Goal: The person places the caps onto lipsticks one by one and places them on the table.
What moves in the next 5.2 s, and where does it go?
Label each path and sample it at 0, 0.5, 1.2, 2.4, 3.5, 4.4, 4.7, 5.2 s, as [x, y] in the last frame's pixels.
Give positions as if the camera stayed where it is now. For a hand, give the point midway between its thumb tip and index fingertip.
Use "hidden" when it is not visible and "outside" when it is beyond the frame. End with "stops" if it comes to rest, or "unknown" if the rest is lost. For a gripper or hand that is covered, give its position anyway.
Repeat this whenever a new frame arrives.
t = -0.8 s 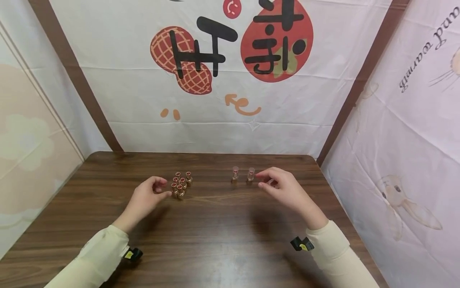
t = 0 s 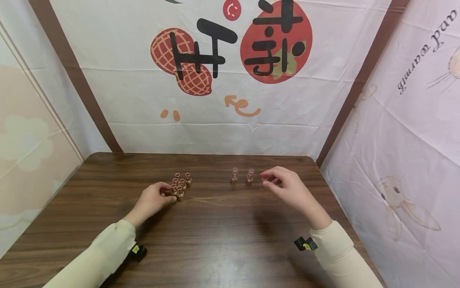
gold lipstick tube: [174, 190] [175, 190] [174, 190] [172, 191] [171, 192] [183, 195] [198, 195] [219, 197]
clear lipstick cap: hidden hidden hidden [277, 185] [276, 184] [262, 177] [251, 175] [240, 174]
left hand: [165, 193] [166, 194] [167, 195] [166, 195] [164, 196] [176, 201] [190, 201] [211, 202]
right hand: [252, 180] [255, 179] [257, 177] [265, 188] [266, 188] [252, 179] [243, 178] [231, 175]

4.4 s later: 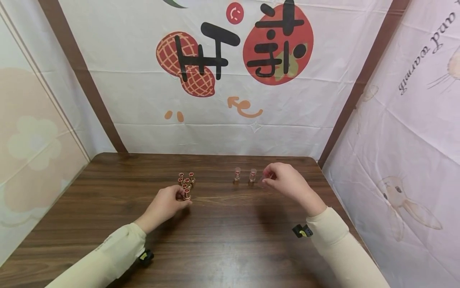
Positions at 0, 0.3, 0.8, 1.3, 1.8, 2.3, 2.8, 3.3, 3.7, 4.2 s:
gold lipstick tube: [186, 194] [201, 194] [222, 196] [230, 194] [233, 193] [231, 192] [229, 191] [228, 192] [227, 191] [226, 187]
clear lipstick cap: [264, 177] [253, 175] [243, 173] [235, 178] [235, 182] [234, 185] [232, 185] [231, 186] [230, 185] [229, 181]
left hand: [179, 200] [193, 200] [214, 201] [222, 199] [225, 198] [225, 195] [223, 194] [224, 196] [222, 194] [220, 191]
right hand: [254, 179] [245, 177] [234, 174] [225, 176] [226, 181] [225, 181] [222, 184] [222, 187] [221, 185] [230, 183]

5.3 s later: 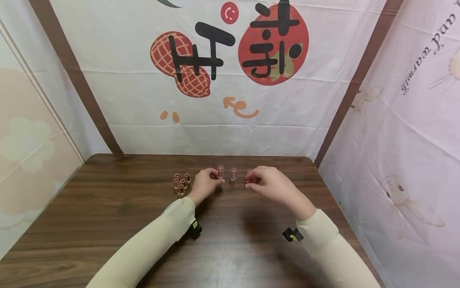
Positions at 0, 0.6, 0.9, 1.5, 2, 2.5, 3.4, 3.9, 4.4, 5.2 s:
left hand: [212, 179] [212, 180] [212, 181] [210, 182] [205, 183] [205, 189] [165, 192] stops
right hand: [237, 185] [236, 186] [235, 186] [235, 187] [240, 185] [250, 180] [261, 177] [262, 178] [262, 180] [264, 184]

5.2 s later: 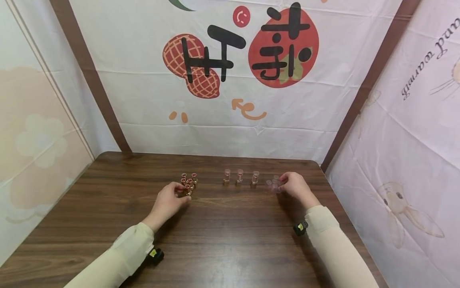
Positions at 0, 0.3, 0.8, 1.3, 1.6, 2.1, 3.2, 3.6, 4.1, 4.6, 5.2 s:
gold lipstick tube: [188, 190] [188, 191] [188, 191] [189, 190] [188, 190] [188, 190] [219, 190] [226, 191] [231, 194] stops
clear lipstick cap: [280, 184] [280, 184] [281, 182] [279, 178] [276, 176] [270, 175] [250, 174] [245, 175] [238, 181] [234, 186] [232, 188]
left hand: [177, 193] [178, 193] [179, 195] [181, 194] [180, 195] [180, 194] [211, 194] [217, 195] [223, 198] stops
right hand: [270, 184] [270, 185] [275, 180] [273, 174] [269, 171] [261, 172] [242, 171] [235, 172] [229, 179] [225, 183] [223, 186]

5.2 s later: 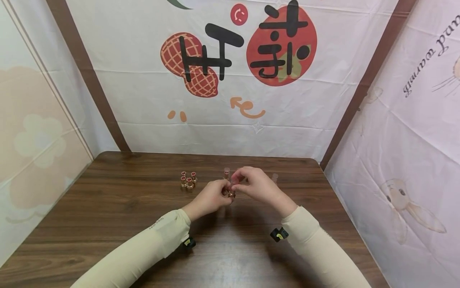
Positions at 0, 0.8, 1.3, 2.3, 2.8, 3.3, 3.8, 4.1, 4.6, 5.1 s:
gold lipstick tube: [231, 194] [231, 193] [231, 193] [237, 194] [243, 192] [249, 189] [253, 188] stops
clear lipstick cap: [232, 186] [232, 185] [233, 186] [239, 187] [244, 186] [250, 184] [254, 182] stops
left hand: [223, 196] [223, 195] [224, 196] [228, 198] [234, 195] [239, 191] [245, 191] [246, 192] [248, 194] [239, 193]
right hand: [223, 184] [222, 186] [223, 186] [233, 181] [242, 177] [245, 177] stops

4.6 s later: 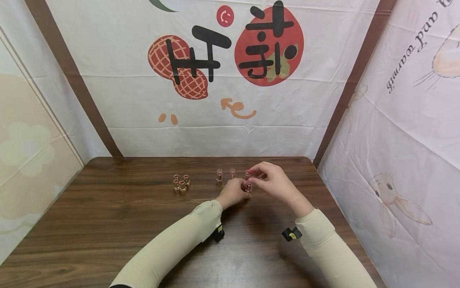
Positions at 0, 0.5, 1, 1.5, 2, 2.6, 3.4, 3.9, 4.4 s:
left hand: [240, 194] [232, 194] [218, 196] [194, 196] [179, 195] [166, 193] [164, 192] [163, 191] [164, 188]
right hand: [239, 177] [239, 177] [241, 177] [246, 176] [253, 177] [255, 181] [256, 183] [255, 187] [255, 188]

